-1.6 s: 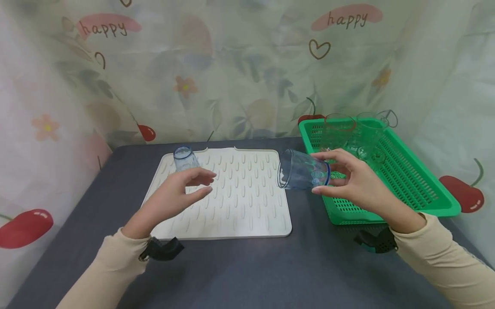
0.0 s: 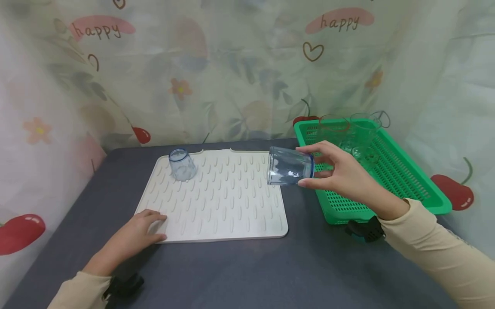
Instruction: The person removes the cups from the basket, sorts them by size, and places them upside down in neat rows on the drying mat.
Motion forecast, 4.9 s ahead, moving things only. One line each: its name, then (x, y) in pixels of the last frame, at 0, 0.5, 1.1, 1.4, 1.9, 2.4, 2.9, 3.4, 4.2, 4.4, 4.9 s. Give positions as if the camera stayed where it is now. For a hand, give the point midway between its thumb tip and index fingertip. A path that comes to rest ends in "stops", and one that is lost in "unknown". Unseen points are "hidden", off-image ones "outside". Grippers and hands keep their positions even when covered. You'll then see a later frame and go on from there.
blue glass cup: (290, 167) (268, 162) (245, 153) (234, 151) (220, 154) (215, 159) (213, 164) stops
right hand: (295, 166) (277, 155) (249, 143) (238, 143) (220, 146) (214, 151) (213, 155) stops

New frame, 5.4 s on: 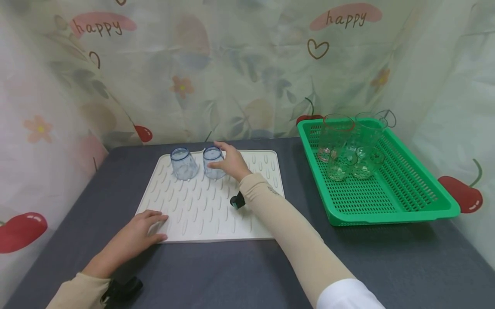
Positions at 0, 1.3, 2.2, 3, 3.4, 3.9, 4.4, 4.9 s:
right hand: (213, 153) (253, 115) (362, 111) (374, 137) (361, 135) (345, 141) (340, 148) (338, 154)

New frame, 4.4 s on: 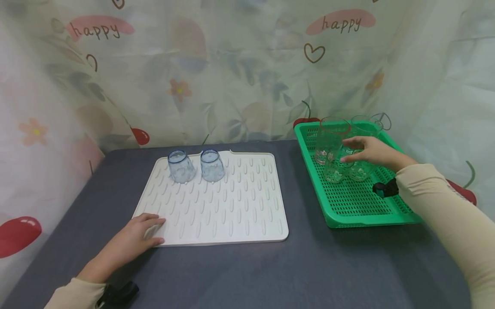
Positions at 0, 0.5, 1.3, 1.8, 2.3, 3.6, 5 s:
green glass cup: (334, 168) (334, 168) (335, 170) (335, 170) (336, 167) (343, 150) (309, 160)
left hand: (169, 228) (169, 228) (169, 229) (169, 229) (169, 229) (169, 229) (223, 164)
right hand: (337, 151) (335, 156) (334, 163) (334, 163) (335, 162) (344, 143) (310, 153)

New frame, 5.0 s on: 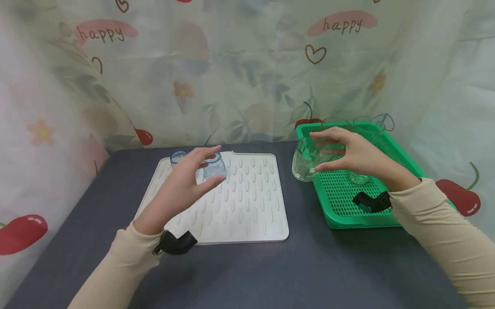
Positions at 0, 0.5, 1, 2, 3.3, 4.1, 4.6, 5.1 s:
green glass cup: (309, 160) (292, 169) (281, 177) (276, 179) (276, 172) (275, 171) (279, 170) (281, 170)
left hand: (223, 164) (255, 163) (270, 169) (272, 175) (269, 168) (260, 169) (241, 172) (209, 182)
right hand: (310, 153) (291, 162) (280, 173) (276, 175) (275, 182) (282, 177) (286, 176) (288, 175)

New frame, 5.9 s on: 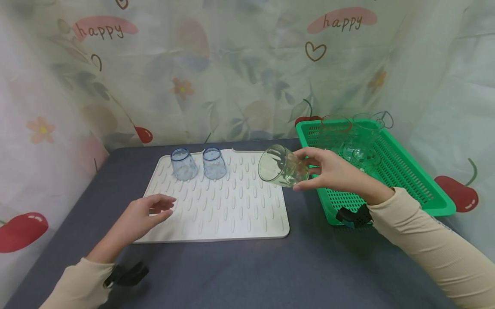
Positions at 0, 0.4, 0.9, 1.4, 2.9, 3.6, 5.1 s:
green glass cup: (283, 167) (284, 168) (283, 168) (279, 174) (251, 150) (244, 157) (241, 163)
left hand: (178, 205) (175, 216) (177, 225) stops
right hand: (290, 172) (291, 172) (291, 172) (288, 167) (249, 141) (240, 149) (237, 154)

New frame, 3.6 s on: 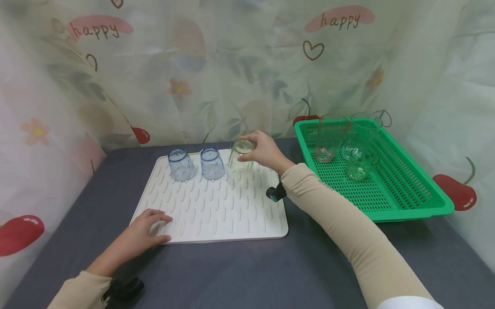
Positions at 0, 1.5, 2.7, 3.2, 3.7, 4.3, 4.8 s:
right hand: (239, 149) (235, 155) (234, 155) (235, 153) (238, 139) (267, 121) (310, 112)

